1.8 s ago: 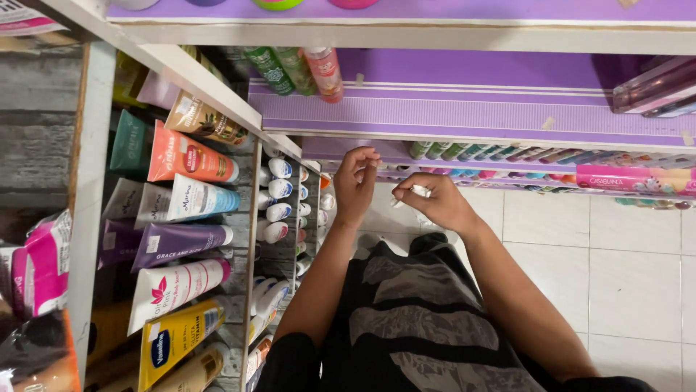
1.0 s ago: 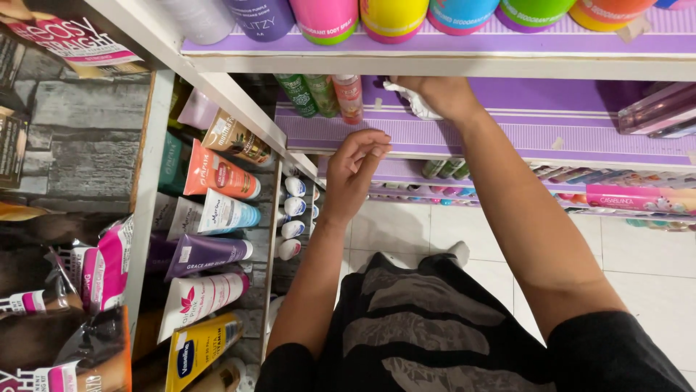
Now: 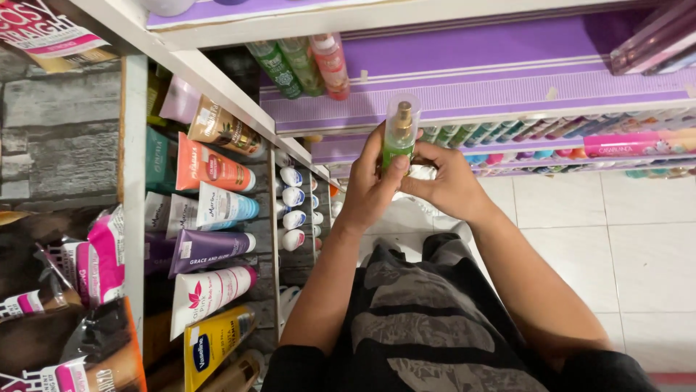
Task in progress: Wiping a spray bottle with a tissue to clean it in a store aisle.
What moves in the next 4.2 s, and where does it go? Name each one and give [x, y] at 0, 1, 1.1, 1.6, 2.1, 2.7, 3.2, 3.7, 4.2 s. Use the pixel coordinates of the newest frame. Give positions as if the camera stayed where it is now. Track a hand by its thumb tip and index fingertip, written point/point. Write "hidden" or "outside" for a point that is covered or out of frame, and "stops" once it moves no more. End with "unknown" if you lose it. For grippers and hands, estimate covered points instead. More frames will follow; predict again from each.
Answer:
green spray bottle with clear cap: [398, 144] [572, 321] [582, 337] [580, 361] [574, 350] [603, 358] [576, 344] [588, 346] [595, 357]
crumpled white tissue: [419, 180] [626, 301] [640, 315] [631, 350] [616, 352] [661, 352] [636, 338] [643, 343] [653, 356]
left hand: [406, 157]/[399, 114] [555, 282]/[561, 249] [558, 294]/[572, 267] [551, 324]/[556, 289] [562, 323]/[545, 278] [595, 351]/[581, 294] [569, 334]/[547, 279] [569, 318]/[559, 274] [578, 325]/[571, 286]
right hand: [389, 187]/[392, 159] [599, 272]/[600, 267] [616, 283]/[617, 278] [607, 323]/[607, 320] [589, 330]/[590, 329] [630, 323]/[632, 322] [608, 312]/[608, 308] [619, 319]/[617, 316] [630, 332]/[628, 328]

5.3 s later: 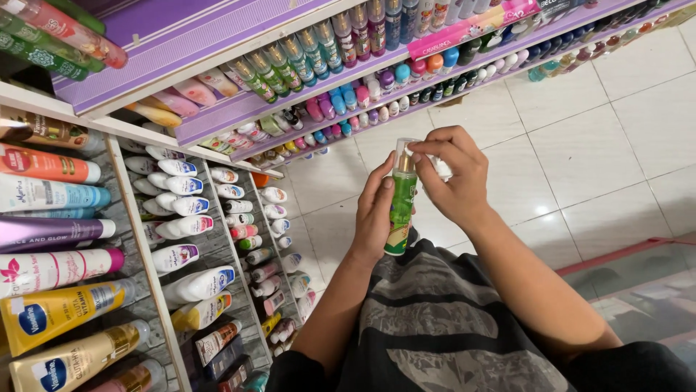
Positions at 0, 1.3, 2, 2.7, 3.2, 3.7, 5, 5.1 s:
green spray bottle with clear cap: [401, 198] [397, 212] [402, 203] [402, 201] [395, 198] [394, 192] [382, 206] [381, 207]
crumpled white tissue: [439, 167] [438, 177] [450, 174] [449, 170] [438, 165] [435, 146] [414, 163] [416, 162]
left hand: [388, 181]/[393, 155] [408, 215]/[397, 177] [418, 209]/[402, 171] [414, 209]/[399, 172] [408, 207]/[392, 168] [407, 198]/[391, 159] [393, 208]/[376, 173] [389, 211]/[373, 175]
right hand: [416, 152]/[411, 147] [407, 176]/[406, 163] [420, 175]/[424, 159] [414, 165]/[422, 154] [410, 151]/[411, 145] [403, 142]/[408, 130] [385, 166]/[389, 164] [383, 165]/[389, 162]

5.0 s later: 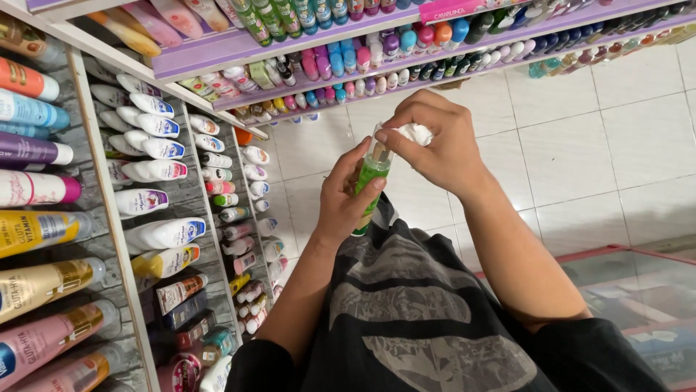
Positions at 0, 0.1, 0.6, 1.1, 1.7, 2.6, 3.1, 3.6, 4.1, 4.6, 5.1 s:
green spray bottle with clear cap: [371, 179] [370, 179] [358, 183] [331, 181] [280, 163] [234, 168] [236, 159] [213, 151] [212, 153] [227, 159] [244, 149]
crumpled white tissue: [413, 134] [416, 133] [378, 148] [357, 151] [308, 187] [243, 193] [227, 156] [232, 194] [231, 197] [240, 184] [235, 165]
left hand: [382, 182]/[368, 142] [378, 184]/[364, 143] [337, 164]/[342, 134] [311, 161]/[323, 129] [254, 145]/[265, 116] [198, 150]/[227, 129] [209, 155]/[222, 129] [189, 147]/[203, 132] [182, 148]/[201, 129] [204, 156]/[220, 135] [215, 152]/[236, 133]
right hand: [380, 133]/[386, 131] [379, 132]/[386, 129] [355, 141]/[353, 124] [332, 138]/[327, 132] [288, 180]/[283, 177] [213, 183]/[213, 184] [202, 147]/[200, 139] [206, 194]/[204, 189] [205, 195]/[204, 191] [216, 180]/[216, 174] [207, 157]/[207, 154]

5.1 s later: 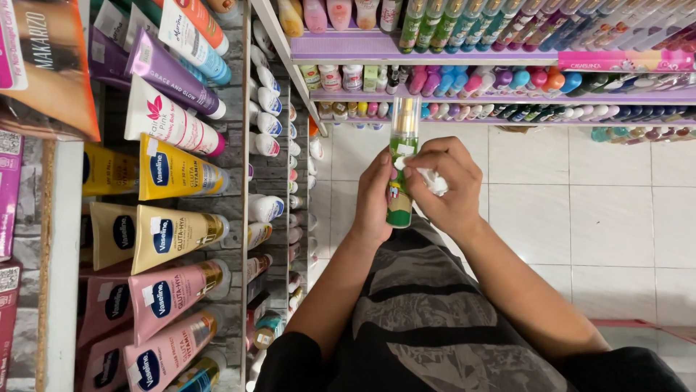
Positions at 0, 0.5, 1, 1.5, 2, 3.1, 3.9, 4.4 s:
green spray bottle with clear cap: [402, 163] [399, 166] [394, 166] [403, 167] [412, 170] [392, 159] [399, 162] [427, 178]
crumpled white tissue: [432, 181] [430, 197] [421, 219] [433, 199] [447, 184] [417, 209] [427, 225] [457, 213]
left hand: [380, 159]/[394, 146] [379, 158]/[395, 149] [379, 156]/[397, 153] [387, 163]/[397, 139] [409, 172]/[404, 144] [387, 161]/[381, 138] [388, 156]/[393, 138] [411, 168]/[426, 154]
right hand: [406, 166]/[408, 164] [403, 185]/[405, 182] [393, 207]/[396, 209] [406, 185]/[409, 183] [422, 165]/[423, 165] [399, 195]/[398, 195] [405, 212]/[405, 210] [435, 194]/[436, 194]

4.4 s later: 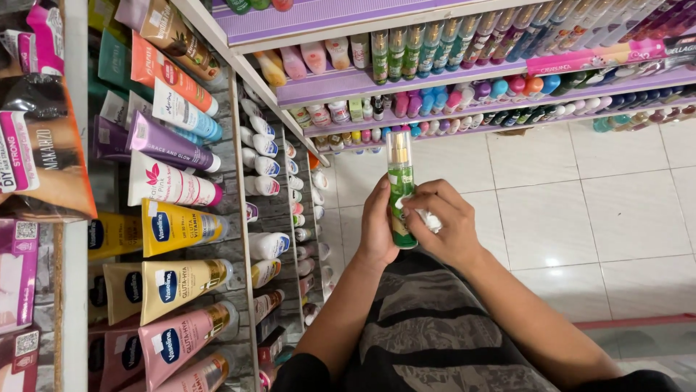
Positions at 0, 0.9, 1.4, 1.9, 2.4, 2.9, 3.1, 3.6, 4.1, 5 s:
green spray bottle with clear cap: [401, 191] [457, 167] [538, 151] [557, 135] [526, 141] [509, 147] [501, 129] [502, 146] [486, 167] [509, 166]
crumpled white tissue: [428, 220] [481, 217] [567, 193] [569, 186] [545, 190] [544, 181] [513, 200] [512, 212] [519, 197] [523, 226]
left hand: [383, 185]/[397, 168] [446, 151]/[451, 158] [530, 133]/[535, 141] [553, 115]/[552, 130] [520, 121]/[525, 134] [501, 126]/[511, 132] [498, 107]/[506, 104] [490, 123]/[507, 133] [477, 149]/[487, 150] [501, 150]/[505, 126]
right hand: [404, 206]/[405, 206] [456, 198]/[457, 198] [546, 171]/[547, 171] [551, 160]/[553, 161] [528, 163]/[530, 166] [526, 154]/[527, 156] [494, 176]/[494, 177] [495, 186]/[495, 186] [505, 172]/[502, 170] [505, 200]/[508, 198]

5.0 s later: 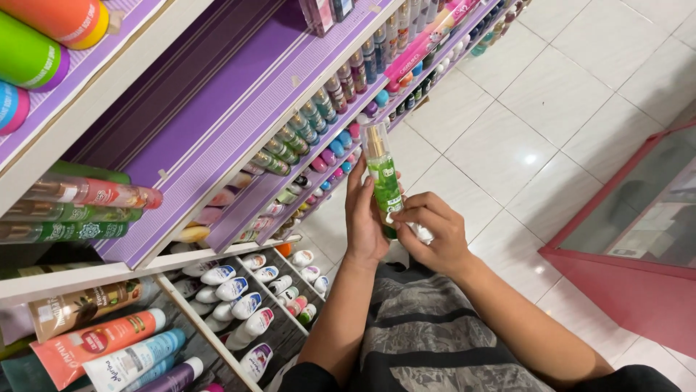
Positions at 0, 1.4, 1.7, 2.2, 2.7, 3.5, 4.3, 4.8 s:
green spray bottle with clear cap: [385, 183] [409, 190] [384, 181] [377, 181] [382, 179] [387, 171] [400, 162] [397, 186]
crumpled white tissue: [420, 231] [436, 214] [416, 248] [426, 251] [437, 241] [454, 228] [450, 170] [437, 184]
left hand: [367, 179]/[362, 153] [400, 191]/[386, 162] [371, 181]/[362, 156] [357, 173]/[354, 153] [358, 169]/[356, 158] [369, 166]/[365, 152] [379, 165]/[375, 147] [380, 190]/[365, 175]
right hand: [393, 219]/[393, 216] [416, 199]/[413, 197] [396, 234]/[393, 239] [403, 234]/[400, 237] [419, 226]/[417, 226] [431, 213]/[426, 212] [420, 169]/[419, 168] [409, 185]/[405, 184]

